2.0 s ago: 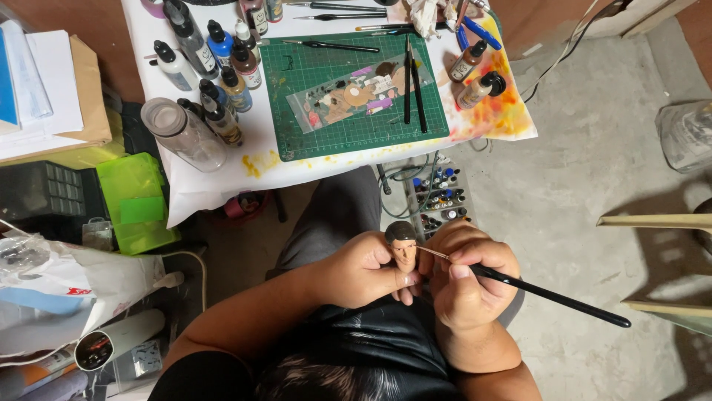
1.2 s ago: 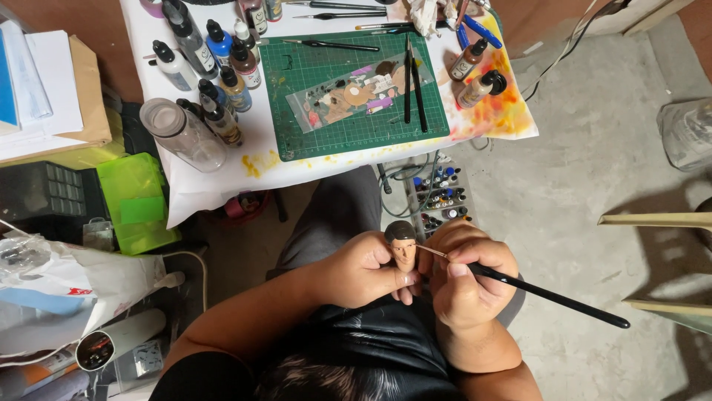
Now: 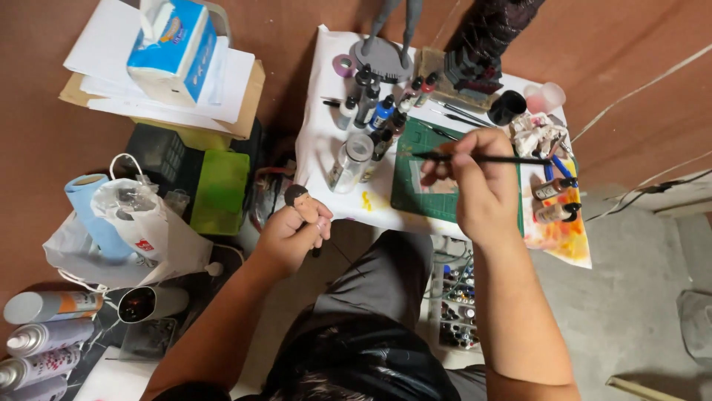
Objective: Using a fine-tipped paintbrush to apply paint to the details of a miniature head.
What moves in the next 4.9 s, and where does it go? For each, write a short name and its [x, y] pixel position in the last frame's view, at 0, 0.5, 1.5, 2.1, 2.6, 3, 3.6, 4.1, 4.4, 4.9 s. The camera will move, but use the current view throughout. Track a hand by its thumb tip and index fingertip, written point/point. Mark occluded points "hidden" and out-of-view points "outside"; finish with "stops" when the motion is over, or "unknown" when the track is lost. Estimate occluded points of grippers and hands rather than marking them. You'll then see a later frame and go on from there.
miniature head on a thin rod: [300, 202] [310, 191] [313, 200] [313, 200] [314, 201] [337, 213] [398, 192] [402, 184] stops
long black fine-tipped paintbrush: [481, 158] [388, 129] [393, 120] [375, 121] [414, 117] [506, 165] [491, 192] [488, 189] [478, 185] [477, 184]
left hand: [319, 219]/[327, 217] [328, 210]/[337, 208] [331, 218]/[339, 217] [332, 219]/[340, 218] [330, 220]/[340, 222] [353, 233]/[361, 236] [413, 208]/[415, 213] [413, 198]/[410, 203] [414, 200]/[412, 203] [413, 202]/[415, 206]
right hand: [457, 156]/[455, 151] [384, 136]/[382, 125] [364, 142]/[366, 140] [358, 151]/[359, 146] [428, 101]/[424, 107] [560, 166]/[554, 164] [502, 193]/[499, 190] [472, 187]/[469, 187] [462, 182]/[459, 185] [461, 182]/[458, 186]

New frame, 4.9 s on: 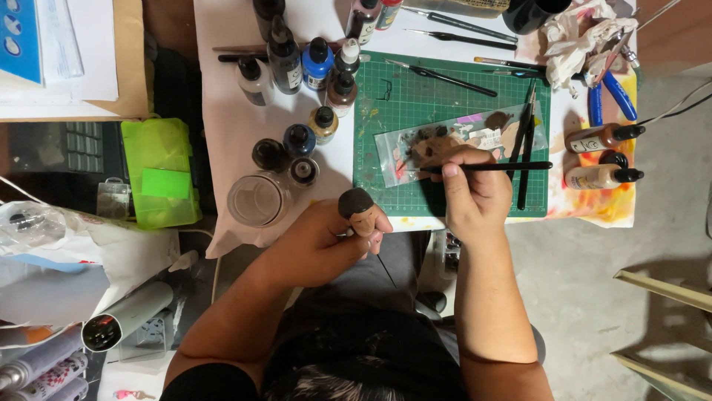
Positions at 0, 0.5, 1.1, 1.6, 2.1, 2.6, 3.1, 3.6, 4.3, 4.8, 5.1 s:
miniature head on a thin rod: [358, 209] [358, 210] [359, 210] [359, 209] [360, 208] [360, 207] [359, 207] [422, 281] [468, 341] [459, 334] [462, 348]
long black fine-tipped paintbrush: [478, 167] [478, 171] [479, 172] [484, 170] [462, 180] [468, 179] [488, 186] outside outside outside outside
left hand: [375, 232]/[378, 241] [377, 233]/[383, 239] [375, 237]/[384, 239] [377, 233]/[383, 237] [376, 232]/[381, 238] [376, 233]/[382, 239] [375, 229]/[382, 235] [443, 315]/[424, 340] [488, 384]/[484, 395] [478, 374]/[461, 394] [482, 392]/outside
right hand: [453, 165]/[450, 170] [453, 169]/[449, 174] [455, 168]/[450, 174] [462, 165]/[456, 170] [438, 170]/[435, 169] [448, 170]/[443, 167] [467, 179]/[458, 174] outside/[509, 400] outside outside outside

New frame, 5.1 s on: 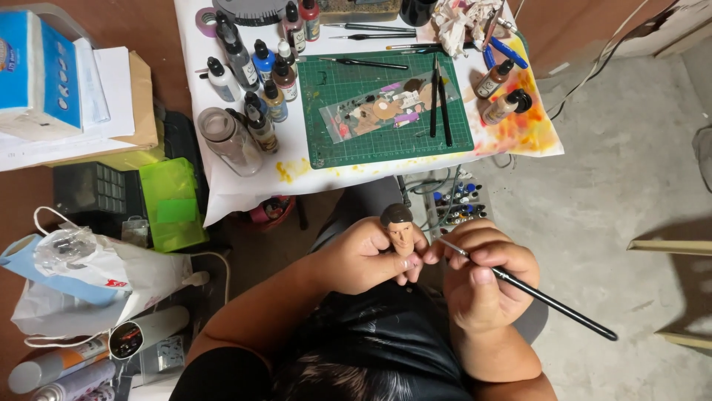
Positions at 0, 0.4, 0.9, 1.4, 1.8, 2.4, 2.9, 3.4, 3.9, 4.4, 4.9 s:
miniature head on a thin rod: [398, 227] [409, 243] stops
long black fine-tipped paintbrush: [525, 287] [539, 301] [537, 292] [536, 292] stops
left hand: [422, 259]/[410, 278] [427, 278]/[412, 286] stops

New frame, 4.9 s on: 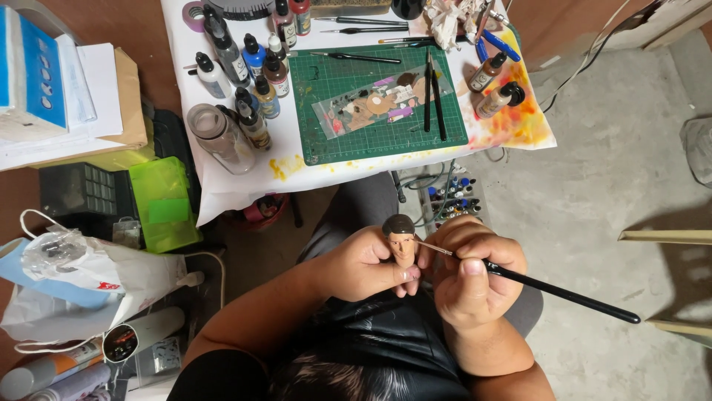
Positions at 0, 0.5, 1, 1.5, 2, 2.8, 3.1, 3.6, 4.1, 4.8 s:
miniature head on a thin rod: [399, 238] [395, 239] [394, 240] [401, 232] [408, 226] stops
long black fine-tipped paintbrush: [527, 281] [522, 289] [527, 297] [537, 303] [516, 323] [496, 322] [493, 323] stops
left hand: [421, 272]/[404, 285] [417, 276]/[403, 291] [415, 277]/[399, 282] [424, 260]/[414, 263] [426, 257]/[426, 266] [424, 263]/[423, 265] [429, 263]/[424, 265] [431, 263]/[423, 265] [435, 257]/[432, 266] [435, 258]/[430, 265]
right hand: [471, 259]/[465, 256] [477, 270]/[463, 254] [464, 270]/[463, 265] [475, 273]/[472, 267] [446, 280]/[445, 277] [440, 276]/[445, 272] [437, 275]/[444, 271] [436, 274]/[441, 271] [435, 274]/[435, 267] [435, 274]/[435, 267]

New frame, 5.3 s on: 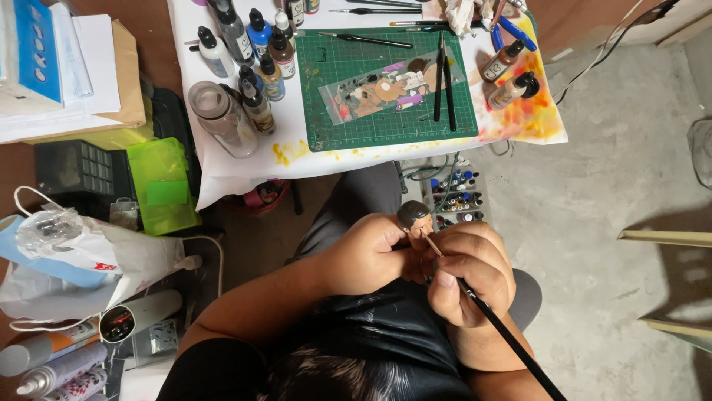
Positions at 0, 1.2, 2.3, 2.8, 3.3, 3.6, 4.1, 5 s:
miniature head on a thin rod: [415, 219] [414, 221] [414, 222] [413, 222] [410, 222] [405, 219] [405, 224] [435, 153]
long black fine-tipped paintbrush: [500, 323] [507, 323] [508, 323] [509, 323] [525, 321] [546, 299] [547, 297] [495, 261]
left hand: [439, 253]/[433, 260] [440, 253]/[433, 262] [439, 254]/[432, 262] [439, 255]/[431, 260] [432, 252]/[427, 259] [427, 251]/[419, 257] [428, 256]/[423, 260] [448, 188]/[456, 184]
right hand: [443, 272]/[442, 264] [448, 267]/[446, 262] [448, 267]/[447, 262] [445, 266]/[445, 261] [463, 274]/[458, 268] [497, 266]/[501, 259] [497, 270]/[501, 260] [477, 247]/[480, 243]

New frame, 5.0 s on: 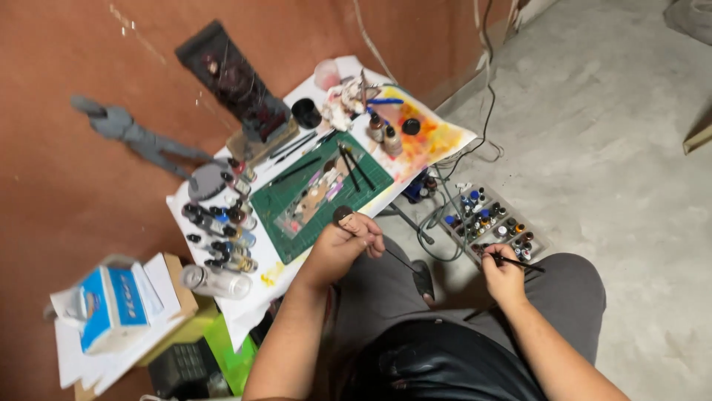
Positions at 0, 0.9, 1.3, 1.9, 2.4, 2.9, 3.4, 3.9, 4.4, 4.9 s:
miniature head on a thin rod: [348, 219] [333, 209] [328, 213] [325, 217] [321, 218] [322, 219] [322, 270] [298, 289] [302, 286] [304, 287]
long black fine-tipped paintbrush: [512, 261] [509, 251] [511, 249] [510, 248] [510, 248] [512, 249] [462, 230] [307, 200] [307, 191] [295, 197]
left hand: [374, 236]/[380, 229] [362, 226]/[366, 221] [356, 231]/[360, 226] [356, 235]/[360, 230] [351, 235]/[355, 229] [351, 237]/[355, 231] [341, 279]/[347, 278] [312, 297]/[317, 297] [313, 290]/[320, 292] [317, 292]/[322, 293]
right hand: [488, 257]/[488, 253] [486, 247]/[485, 243] [487, 247]/[486, 243] [488, 246]/[487, 242] [489, 246]/[487, 242] [490, 247]/[488, 242] [436, 223]/[432, 219] [292, 209]/[291, 212] [295, 200]/[297, 210] [282, 205]/[283, 211]

